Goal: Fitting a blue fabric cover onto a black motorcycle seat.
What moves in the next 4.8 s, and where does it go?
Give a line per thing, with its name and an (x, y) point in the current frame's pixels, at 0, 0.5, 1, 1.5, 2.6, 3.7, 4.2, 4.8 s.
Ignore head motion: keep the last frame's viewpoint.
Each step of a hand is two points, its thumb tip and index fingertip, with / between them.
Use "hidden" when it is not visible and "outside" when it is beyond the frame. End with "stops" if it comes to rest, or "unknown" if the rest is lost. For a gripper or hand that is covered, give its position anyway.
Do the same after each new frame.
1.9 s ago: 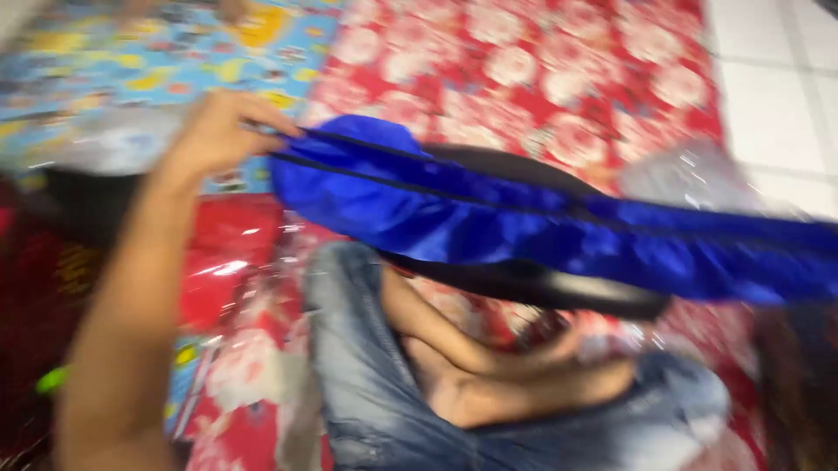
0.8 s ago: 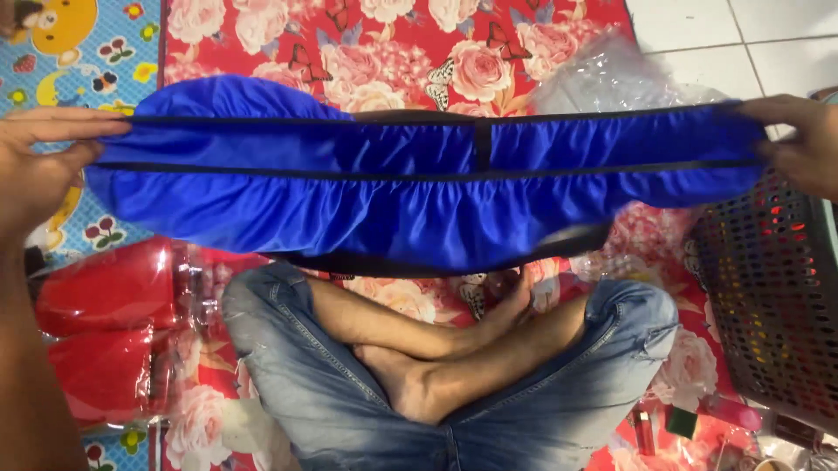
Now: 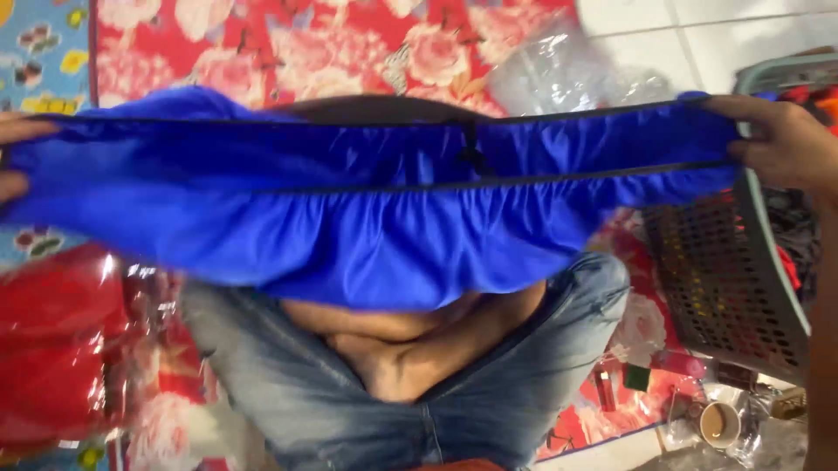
blue fabric seat cover: (380, 196) (374, 110) (376, 83) (366, 108) (376, 139) (417, 141) (403, 160) (393, 146)
left hand: (41, 191)/(77, 150) (19, 119)/(3, 55) (29, 188)/outside (23, 94)/(15, 29) (415, 170)/(395, 166) (416, 161)/(421, 158) (444, 198)/(430, 185) (415, 162)/(416, 162)
right hand: (736, 152)/(700, 105) (742, 68)/(720, 50) (724, 115)/(768, 24) (665, 65)/(653, 16) (428, 166)/(418, 150) (448, 132)/(444, 130) (457, 125)/(455, 122) (444, 133)/(431, 123)

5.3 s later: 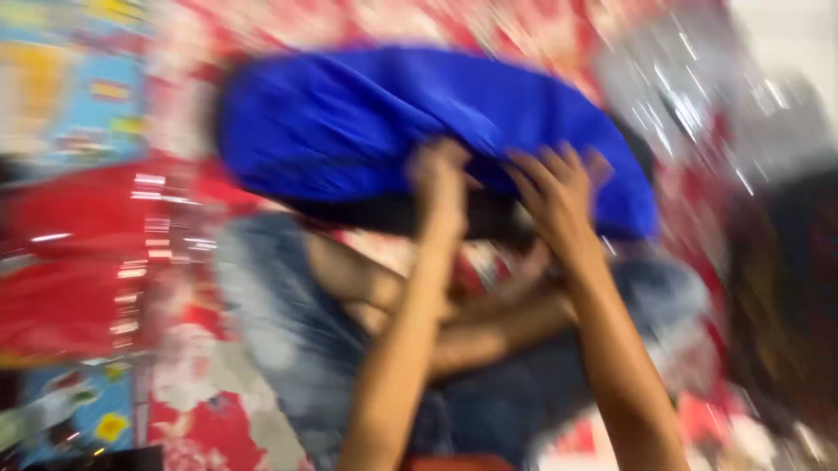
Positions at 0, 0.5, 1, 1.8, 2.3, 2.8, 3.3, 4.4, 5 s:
blue fabric seat cover: (432, 120) (435, 113) (427, 121) (413, 83) (414, 84) (442, 106) (470, 110) (483, 110) (469, 120)
left hand: (475, 152)/(478, 148) (431, 160)/(420, 182) (274, 188)/(248, 190) (215, 119)/(196, 105) (219, 101)/(214, 107) (222, 125)/(214, 132) (495, 174)/(499, 163) (499, 167)/(504, 158) (503, 167)/(510, 164)
right hand: (512, 169)/(511, 159) (500, 184)/(492, 167) (474, 185)/(471, 178) (475, 164)/(469, 153) (474, 163)/(473, 154) (487, 170)/(483, 160) (635, 245)/(673, 210) (659, 206)/(677, 195) (658, 206)/(673, 197)

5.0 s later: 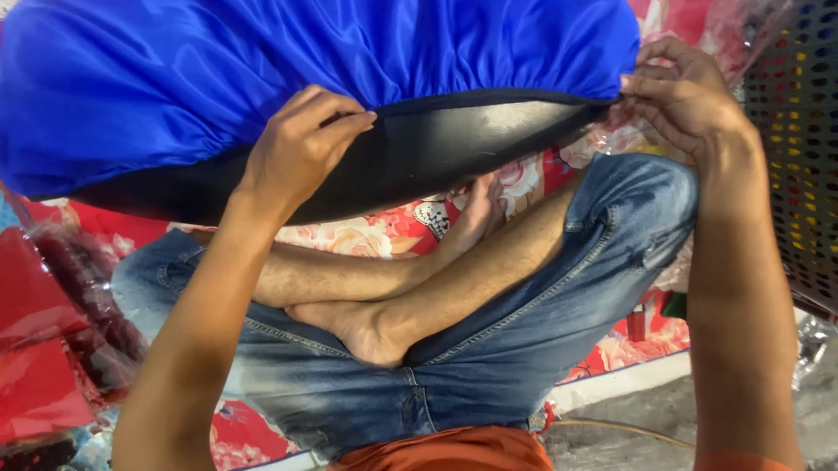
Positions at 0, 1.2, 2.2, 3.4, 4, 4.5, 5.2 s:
blue fabric seat cover: (308, 63) (308, 46) (297, 69) (291, 49) (315, 20) (278, 26) (119, 99)
left hand: (367, 122)/(370, 118) (360, 123)/(388, 118) (370, 124)/(381, 110) (368, 121)/(379, 116) (158, 189)/(136, 184) (7, 179)/(29, 186) outside
right hand: (617, 85)/(636, 65) (633, 97)/(650, 65) (476, 114)/(475, 110) (624, 94)/(638, 71) (636, 93)/(659, 62) (409, 154)/(410, 109) (259, 211)/(237, 146)

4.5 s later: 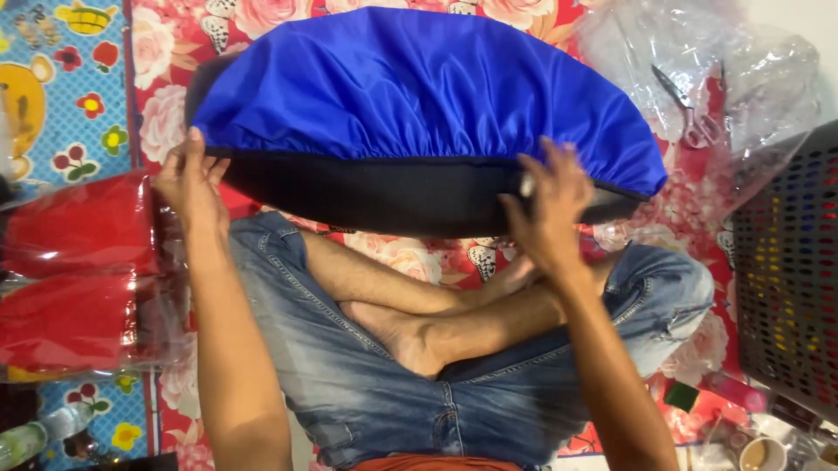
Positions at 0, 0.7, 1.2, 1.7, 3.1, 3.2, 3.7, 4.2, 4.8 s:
blue fabric seat cover: (426, 92) (329, 99) (419, 100) (459, 89) (453, 93) (461, 90) (449, 100) (452, 99) (455, 110)
left hand: (198, 132)/(203, 142) (29, 176)/(15, 171) outside (535, 170)/(551, 154) (393, 183)/(396, 181) (442, 197)/(437, 189) (411, 153)/(436, 146) (429, 147)/(429, 170) (479, 200)/(477, 190)
right hand: (508, 191)/(527, 157) (375, 207)/(384, 154) (407, 176)/(429, 144) (595, 129)/(592, 141) (569, 97)/(590, 86) (561, 82)/(586, 69) (573, 159)/(587, 148) (581, 151)/(591, 149) (588, 153)/(596, 157)

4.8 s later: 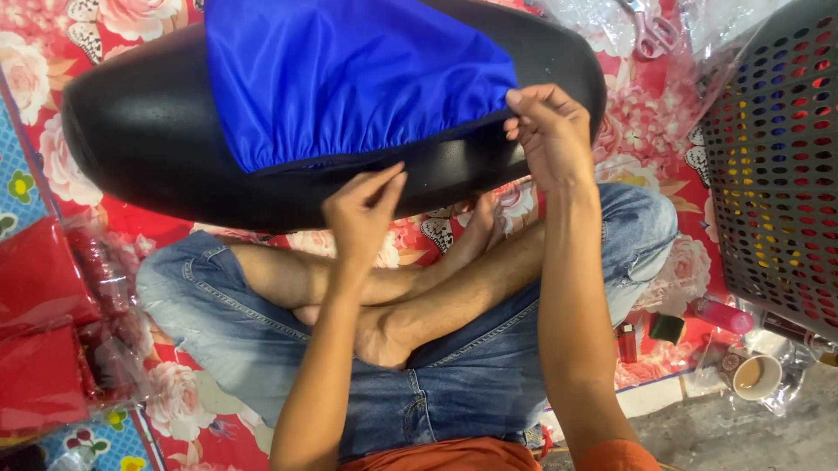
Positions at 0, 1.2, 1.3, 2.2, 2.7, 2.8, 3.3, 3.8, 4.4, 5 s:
blue fabric seat cover: (347, 79) (349, 75) (352, 76) (351, 70) (354, 63) (354, 65) (352, 61) (355, 63) (354, 62) (348, 65)
left hand: (399, 176)/(395, 165) (439, 173)/(432, 148) (440, 178)/(427, 151) (314, 144)/(319, 165) (313, 132)/(310, 144) (317, 136)/(314, 146) (359, 149)/(354, 143) (422, 157)/(425, 141) (420, 162)/(419, 153) (270, 163)/(244, 135)
right hand: (509, 97)/(519, 99) (498, 117)/(504, 103) (501, 118)/(507, 102) (502, 114)/(509, 100) (503, 114)/(511, 100) (502, 114)/(510, 100) (507, 108)/(516, 97) (515, 99)/(522, 93) (506, 117)/(515, 108) (507, 120)/(523, 110)

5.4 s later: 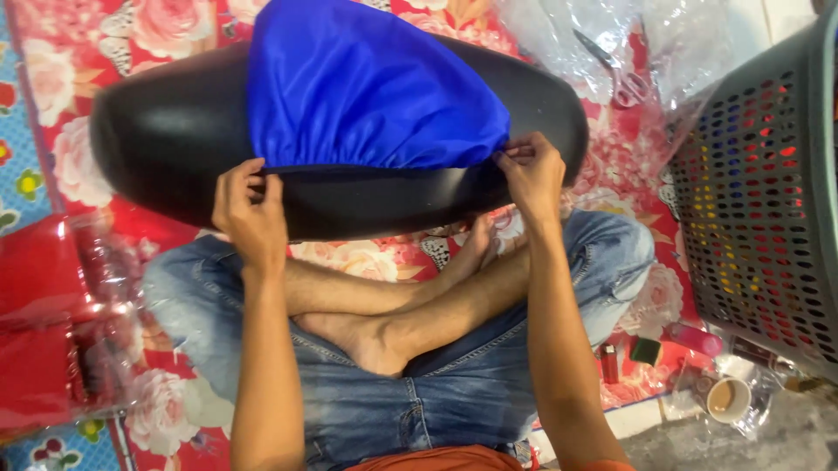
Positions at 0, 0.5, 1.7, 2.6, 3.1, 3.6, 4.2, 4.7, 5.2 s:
blue fabric seat cover: (367, 92) (371, 108) (357, 126) (365, 125) (367, 124) (375, 123) (356, 180) (352, 178) (332, 165)
left hand: (266, 173)/(261, 162) (286, 203)/(280, 205) (226, 140)/(214, 162) (216, 122)/(218, 140) (218, 121)/(209, 118) (252, 21)/(244, 2) (347, 278)/(359, 274) (356, 263)/(357, 264) (305, 288)/(286, 242)
right hand: (496, 157)/(508, 146) (511, 147)/(518, 138) (497, 67)/(498, 49) (512, 72)/(511, 60) (515, 77)/(515, 64) (522, 209)/(532, 204) (373, 332)/(392, 316) (400, 308)/(371, 268) (365, 264)/(337, 244)

